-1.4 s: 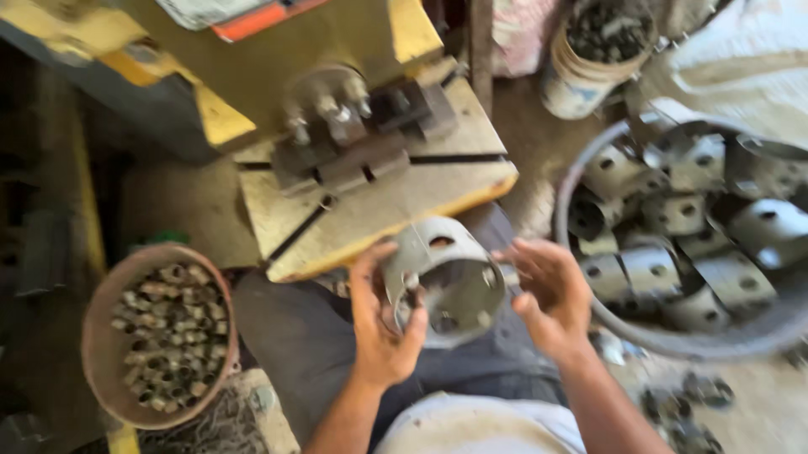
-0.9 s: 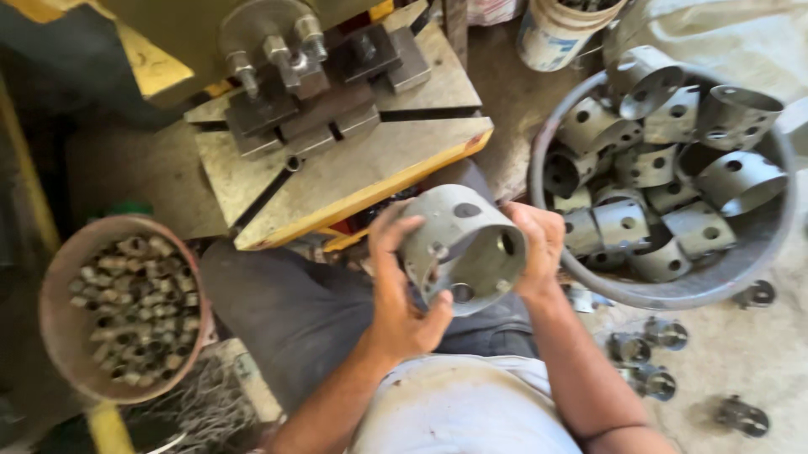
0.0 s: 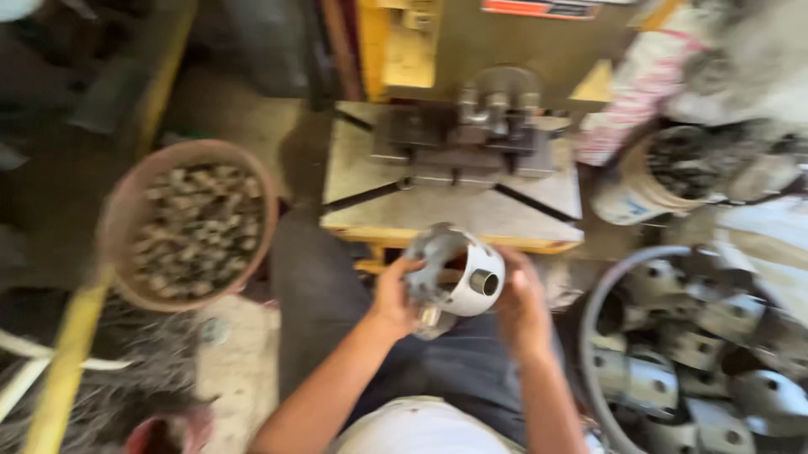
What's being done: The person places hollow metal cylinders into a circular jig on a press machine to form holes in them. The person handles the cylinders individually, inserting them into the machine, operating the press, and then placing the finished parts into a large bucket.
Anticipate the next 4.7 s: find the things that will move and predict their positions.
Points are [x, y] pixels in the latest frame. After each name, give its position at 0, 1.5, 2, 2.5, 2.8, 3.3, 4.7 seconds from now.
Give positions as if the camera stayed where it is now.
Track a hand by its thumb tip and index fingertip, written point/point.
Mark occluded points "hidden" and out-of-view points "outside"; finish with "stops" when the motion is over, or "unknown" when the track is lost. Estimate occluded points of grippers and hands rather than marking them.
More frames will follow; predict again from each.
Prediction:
perforated metal cylinder with sockets: [452, 277] [468, 142] [469, 122] [472, 124] [470, 125] [467, 127] [465, 131]
small metal bushing: hidden [312, 198] [428, 94] hidden hidden hidden hidden
left hand: [418, 261]/[431, 246] [300, 202]/[307, 188] [446, 97]/[437, 87] [466, 99]/[434, 113] [469, 95]/[449, 96] [467, 98]/[451, 96] [443, 146]/[418, 89]
right hand: [519, 277]/[497, 247] [478, 164]/[498, 112] [478, 141]/[490, 100] [479, 136]/[495, 98] [480, 130]/[503, 104] stops

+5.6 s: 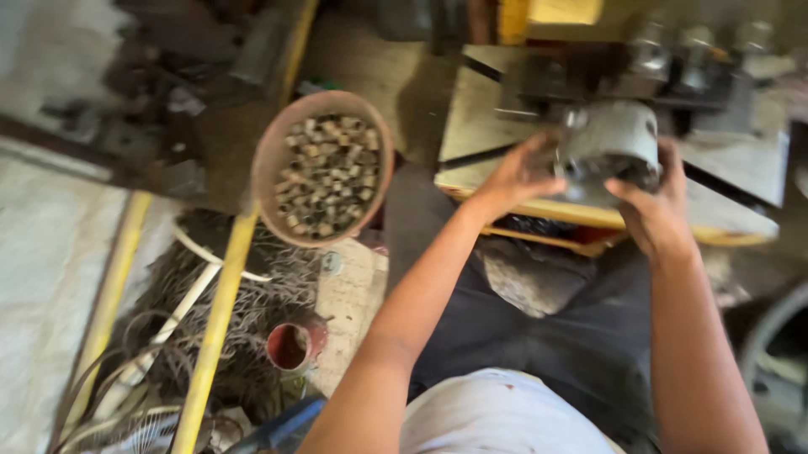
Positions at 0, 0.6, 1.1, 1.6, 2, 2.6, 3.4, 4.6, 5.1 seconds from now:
perforated metal cylinder with sockets: [609, 151] [602, 163] [631, 88] [641, 93] [635, 95] [630, 99] [636, 92] [630, 143] [791, 353]
left hand: [562, 186]/[553, 133] [345, 192]/[346, 181] [523, 106]/[515, 77] [662, 58]/[626, 59] [657, 61]/[625, 63] [646, 58]/[603, 76] [620, 104]/[610, 31] [600, 176]/[602, 76] [703, 279]/[709, 213]
right hand: [607, 187]/[644, 134] [605, 191]/[650, 143] [646, 105]/[676, 68] [655, 100]/[684, 69] [656, 96]/[684, 69] [656, 98]/[683, 74] [665, 93]/[694, 69] [642, 190]/[723, 111] outside

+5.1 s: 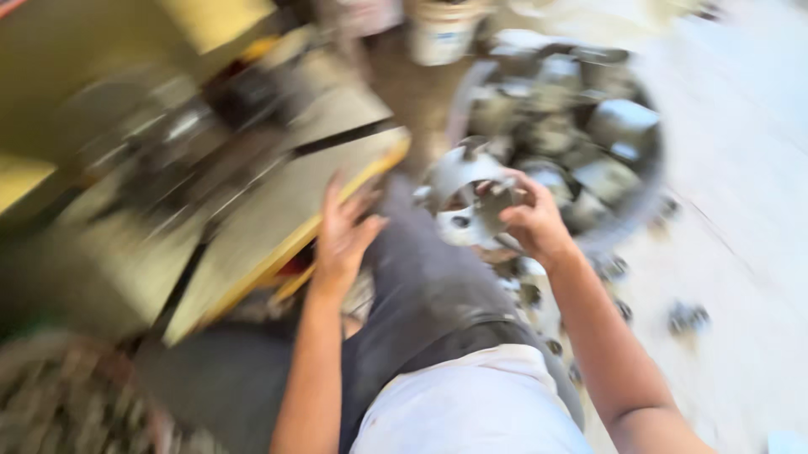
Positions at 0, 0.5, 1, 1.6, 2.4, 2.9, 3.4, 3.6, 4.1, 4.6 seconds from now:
perforated metal cylinder with sockets: [470, 195] [610, 295] [561, 273] hidden hidden hidden hidden hidden hidden hidden
perforated metal cylinder: [548, 180] [548, 180] [548, 180] [513, 172] [297, 268] [224, 148] [215, 141] stops
small metal bushing: hidden hidden hidden hidden hidden [99, 386] [143, 151] hidden hidden hidden
left hand: [375, 222]/[343, 173] [447, 232]/[451, 206] [410, 237]/[417, 217] [364, 275]/[349, 232] [150, 390]/[129, 406] [120, 366]/[102, 379] [160, 145]/[134, 135] [179, 114]/[163, 127] [190, 112]/[174, 123] [185, 117]/[185, 132]
right hand: [508, 214]/[497, 177] [623, 304]/[615, 300] [645, 238]/[648, 236] [507, 201]/[521, 144] [324, 268]/[300, 231] [252, 150]/[235, 95] [238, 139]/[226, 105] [236, 135]/[225, 100] [235, 138]/[217, 91] [231, 126]/[229, 89]

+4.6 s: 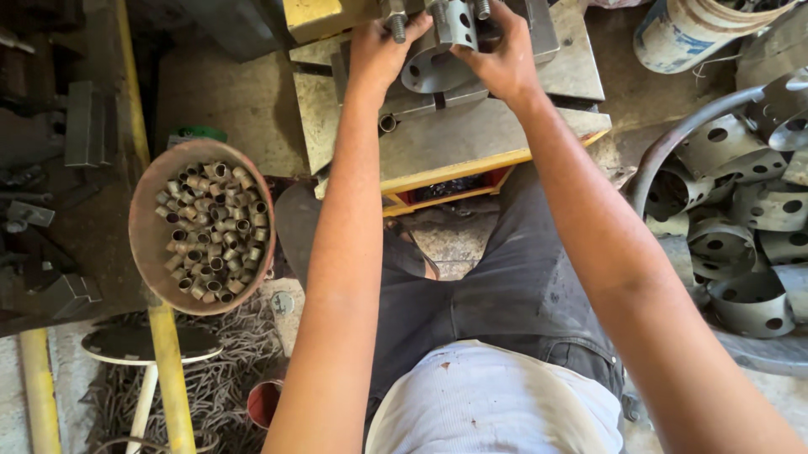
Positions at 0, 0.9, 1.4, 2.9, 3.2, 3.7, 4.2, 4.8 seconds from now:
perforated metal cylinder: [439, 50] [441, 49] [437, 49] [463, 68] [434, 54] stops
small metal bushing: hidden hidden hidden [416, 74] [388, 61] hidden hidden hidden
left hand: [425, 21]/[413, 36] [428, 68]/[386, 6] [426, 68]/[393, 15] [261, 202]/[243, 184] [258, 209]/[240, 191] [387, 109]/[374, 85] [440, 23]/[414, 37] [437, 23]/[419, 33]
right hand: [453, 47]/[470, 11] [452, 43]/[466, 14] [451, 42]/[462, 19] [486, 88]/[496, 32] [458, 70]/[470, 19] [450, 61]/[472, 23] [452, 55]/[468, 18] [452, 49]/[469, 11]

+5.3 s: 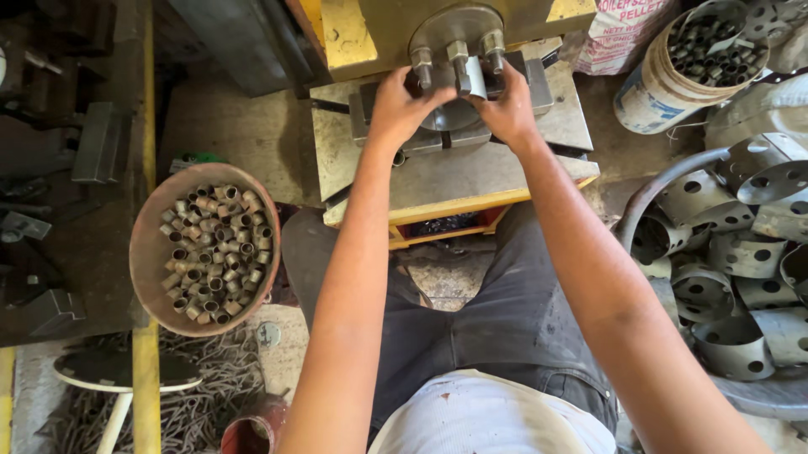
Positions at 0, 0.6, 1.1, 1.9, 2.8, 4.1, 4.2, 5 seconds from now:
perforated metal cylinder: [454, 96] [456, 97] [455, 98] [445, 158] [456, 192] [459, 112] stops
left hand: [454, 94]/[430, 68] [446, 111]/[410, 64] [444, 113]/[415, 72] [421, 183]/[376, 135] [270, 238]/[255, 229] [441, 89]/[421, 84] [438, 92]/[417, 83] [439, 90]/[428, 92]
right hand: [465, 94]/[477, 65] [466, 95]/[475, 67] [473, 98]/[479, 74] [454, 182]/[470, 127] [466, 210]/[483, 166] [465, 117]/[473, 80] [463, 118]/[472, 80] [469, 113]/[480, 76]

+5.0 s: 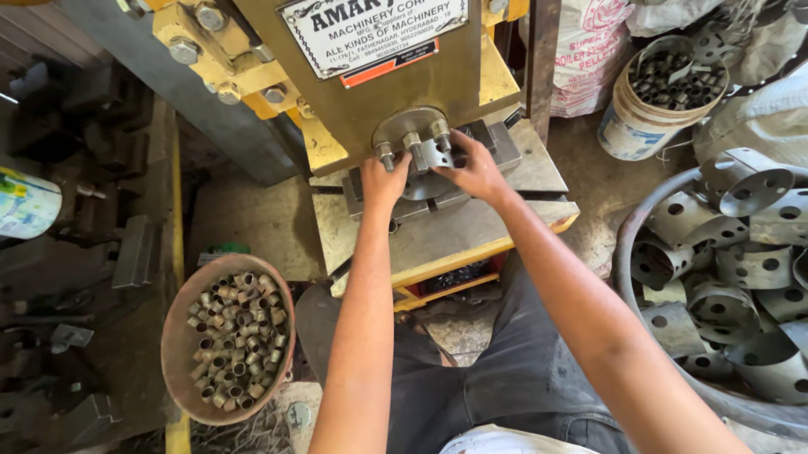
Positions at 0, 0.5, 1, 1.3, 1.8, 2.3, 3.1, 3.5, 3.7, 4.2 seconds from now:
perforated metal cylinder: [429, 166] [427, 168] [426, 167] [428, 166] [427, 170] [428, 168] [436, 253] [458, 263] [454, 237] [430, 207]
left hand: [407, 151]/[399, 154] [410, 154]/[400, 146] [417, 186]/[378, 145] [416, 183]/[376, 148] [416, 183]/[401, 162] [416, 184]/[385, 153] [405, 278]/[382, 241] [284, 330]/[269, 316] [295, 331]/[283, 327] [296, 314]/[283, 298]
right hand: [435, 168]/[441, 135] [434, 168]/[442, 133] [434, 166]/[440, 136] [435, 166]/[439, 136] [437, 166]/[444, 143] [437, 169]/[442, 141] [461, 273]/[463, 231] [476, 278]/[475, 246] [472, 256]/[478, 214] [455, 229]/[462, 180]

